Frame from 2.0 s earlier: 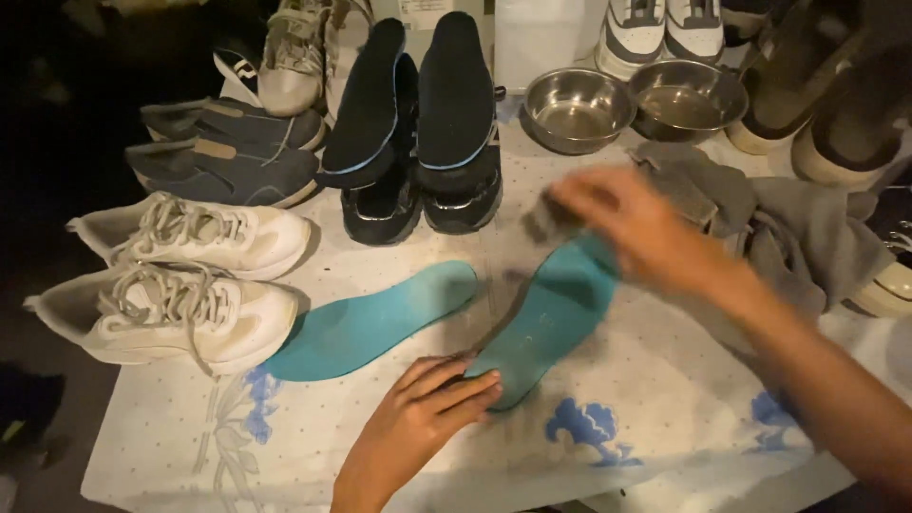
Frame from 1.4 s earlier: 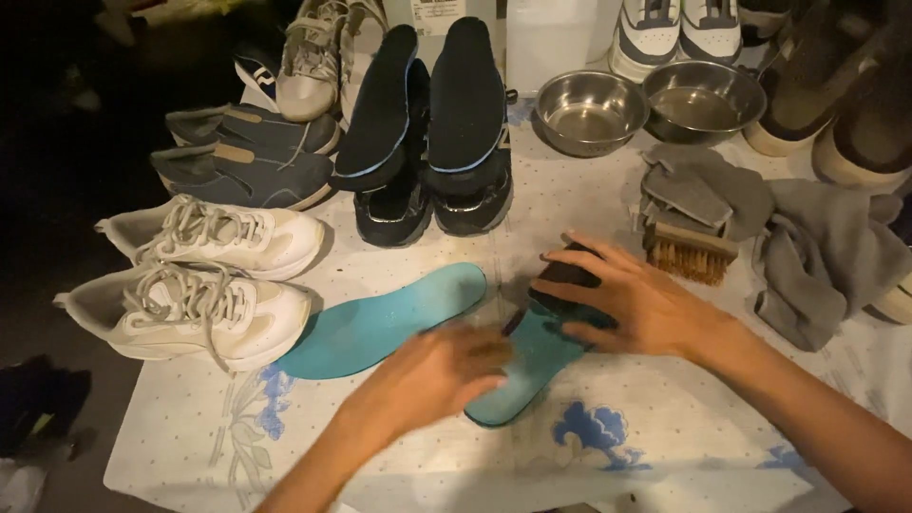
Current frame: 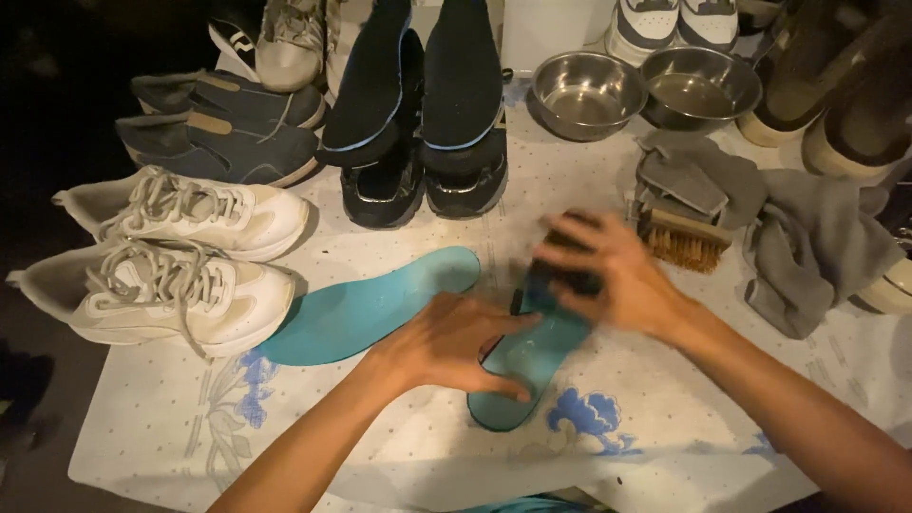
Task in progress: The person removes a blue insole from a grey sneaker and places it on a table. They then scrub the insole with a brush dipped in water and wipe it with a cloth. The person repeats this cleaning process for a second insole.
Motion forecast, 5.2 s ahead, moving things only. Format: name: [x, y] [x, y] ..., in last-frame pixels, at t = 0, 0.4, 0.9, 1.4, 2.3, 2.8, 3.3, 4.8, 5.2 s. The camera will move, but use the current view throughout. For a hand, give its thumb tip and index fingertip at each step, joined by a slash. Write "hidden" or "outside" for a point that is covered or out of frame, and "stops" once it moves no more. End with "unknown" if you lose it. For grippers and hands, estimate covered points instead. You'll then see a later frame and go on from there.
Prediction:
small dark scrub brush: [566, 256] [578, 227] [552, 273] [584, 241] [599, 228] [596, 231] [578, 230] [582, 228] [574, 237]
left hand: [527, 405]/[531, 336] [531, 410]/[535, 334] [533, 413]/[540, 328] [530, 413]/[537, 325] [530, 416]/[535, 330] [531, 418]/[534, 330] [533, 419]/[536, 332] [539, 426]/[530, 334] [541, 427]/[531, 334]
right hand: [551, 283]/[534, 247] [557, 267]/[543, 228] [543, 294]/[523, 255] [564, 281]/[551, 240] [572, 266]/[566, 229] [567, 272]/[563, 232] [555, 267]/[552, 222] [556, 259]/[565, 211] [556, 269]/[558, 219]

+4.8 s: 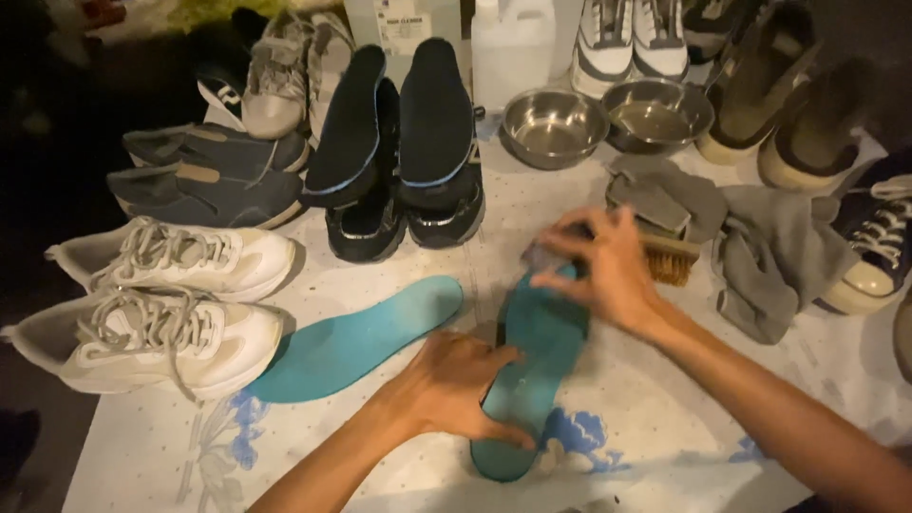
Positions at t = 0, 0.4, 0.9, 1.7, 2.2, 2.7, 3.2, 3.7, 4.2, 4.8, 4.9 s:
small dark scrub brush: [557, 249] [551, 258] [556, 243] [555, 307] [565, 272] [572, 254] [571, 254] [566, 255] [578, 274] [580, 329] [584, 300]
left hand: [529, 446]/[517, 355] [531, 447]/[518, 356] [532, 446]/[519, 357] [531, 448]/[511, 354] [532, 449]/[509, 357] [532, 448]/[512, 356] [534, 451]/[509, 357] [533, 450]/[508, 357] [531, 450]/[537, 351] [533, 448]/[534, 375] [532, 448]/[532, 372]
right hand: [536, 281]/[540, 234] [537, 290]/[535, 243] [536, 282]/[534, 236] [552, 338]/[529, 293] [548, 292]/[540, 251] [547, 289]/[541, 253] [555, 303]/[542, 259] [551, 300]/[538, 262] [564, 326]/[544, 284] [575, 359]/[552, 312] [573, 337]/[556, 294]

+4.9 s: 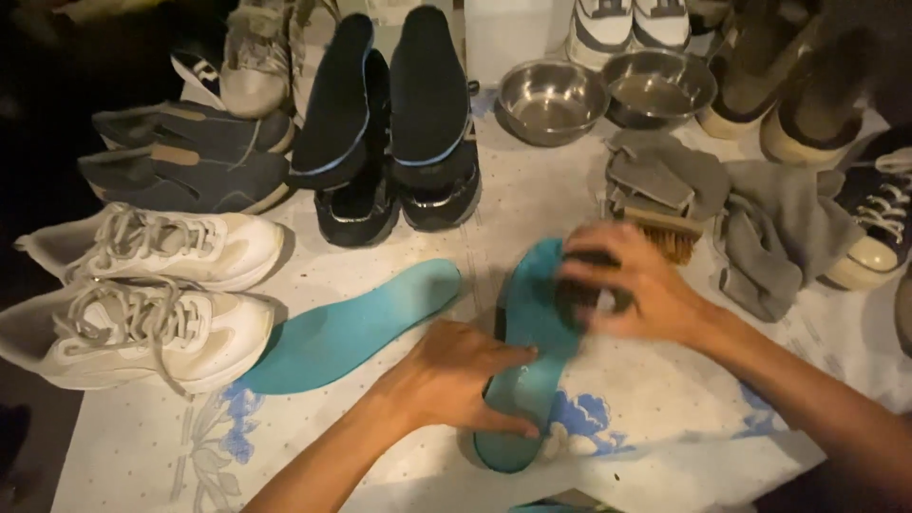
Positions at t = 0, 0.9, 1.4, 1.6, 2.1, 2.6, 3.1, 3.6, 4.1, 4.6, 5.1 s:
teal insole: [532, 353] [536, 354] [544, 359] [541, 360] [562, 360] [563, 363] [560, 354] [554, 309] stops
small dark scrub brush: [587, 284] [598, 293] [584, 247] [598, 219] [527, 245] [520, 265] [560, 212] [550, 209] [533, 192] [534, 192] [546, 197]
left hand: [535, 435]/[534, 358] [537, 439]/[538, 357] [548, 442]/[541, 350] [576, 438]/[523, 384] [578, 412]/[551, 344] [586, 427]/[551, 333] [584, 441]/[551, 315] [545, 340]/[510, 251] [562, 364]/[512, 266] stops
right hand: [575, 322]/[558, 278] [584, 326]/[560, 284] [565, 275]/[560, 231] [574, 241]/[572, 198] [517, 282]/[498, 241] [509, 292]/[489, 255] [545, 235]/[538, 198] [527, 239]/[525, 195] [511, 229]/[508, 198] [515, 235]/[509, 205] [527, 234]/[517, 207]

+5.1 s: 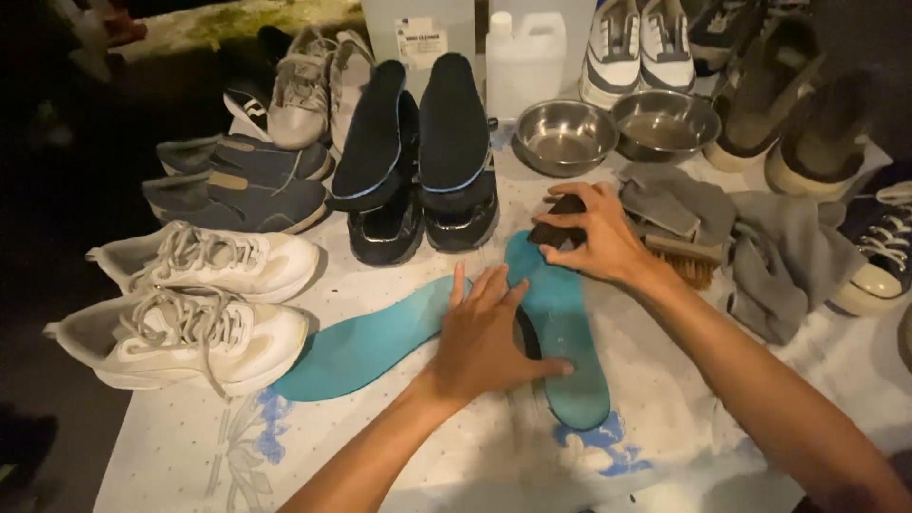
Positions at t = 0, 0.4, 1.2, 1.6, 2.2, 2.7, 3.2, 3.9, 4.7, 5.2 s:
small dark scrub brush: [559, 224] [553, 253] [550, 223] [559, 237] [564, 245] [572, 234] [569, 244] [560, 259] [562, 253] [534, 235]
left hand: [576, 377]/[524, 287] [574, 376]/[526, 286] [576, 372]/[527, 283] [575, 371]/[527, 282] [575, 374]/[525, 284] [577, 376]/[523, 285] [576, 371]/[522, 274] [572, 373]/[515, 272] stops
right hand: [541, 258]/[531, 233] [538, 276]/[530, 246] [531, 258]/[526, 230] [545, 269]/[538, 238] [545, 292]/[539, 256] [551, 281]/[547, 243] [550, 284]/[541, 244] [544, 285]/[542, 251] [545, 278]/[541, 242] [517, 258]/[521, 232]

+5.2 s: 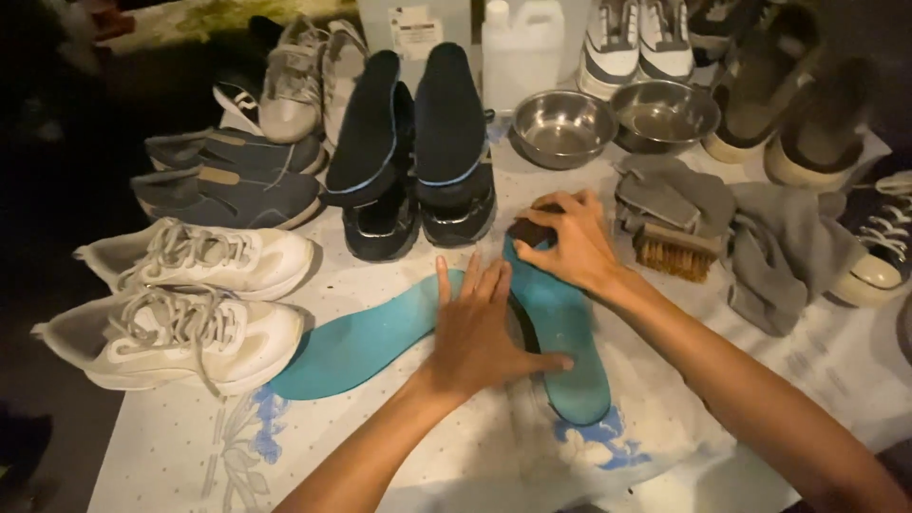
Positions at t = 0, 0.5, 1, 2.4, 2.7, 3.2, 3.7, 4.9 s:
small dark scrub brush: [533, 229] [537, 223] [550, 229] [554, 261] [550, 249] [553, 255] [550, 269] [558, 247]
left hand: [578, 368]/[510, 264] [580, 371]/[511, 265] [581, 372]/[514, 264] [579, 374]/[506, 241] [581, 377]/[506, 242] [582, 374]/[509, 244] stops
right hand: [515, 253]/[519, 226] [518, 255]/[517, 221] [533, 247]/[530, 220] [552, 297]/[522, 233] [548, 286]/[526, 241] [549, 294]/[526, 249] [549, 305]/[518, 259] [546, 291]/[537, 246]

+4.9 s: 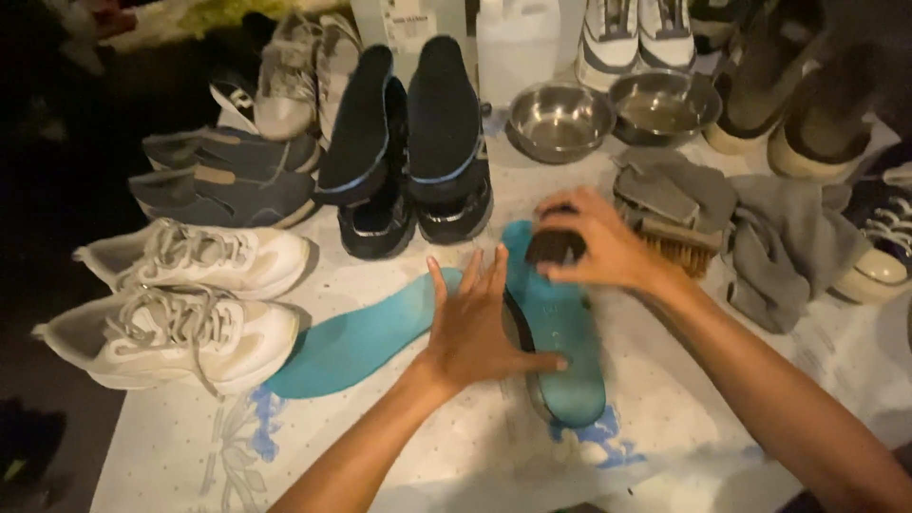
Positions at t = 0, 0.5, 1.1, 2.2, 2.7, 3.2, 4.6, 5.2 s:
small dark scrub brush: [554, 242] [560, 242] [578, 254] [581, 243] [535, 260] [522, 245] [564, 225] [576, 220]
left hand: [570, 370]/[504, 244] [572, 373]/[502, 242] [576, 371]/[505, 242] [570, 369]/[502, 243] [574, 370]/[498, 243] [574, 373]/[494, 251] [569, 368]/[534, 331] [607, 398]/[564, 301]
right hand: [543, 286]/[533, 241] [552, 284]/[535, 242] [575, 290]/[549, 246] [574, 279]/[554, 240] [531, 288]/[511, 242] [508, 268]/[510, 230] [544, 251]/[552, 215] [568, 251]/[590, 241]

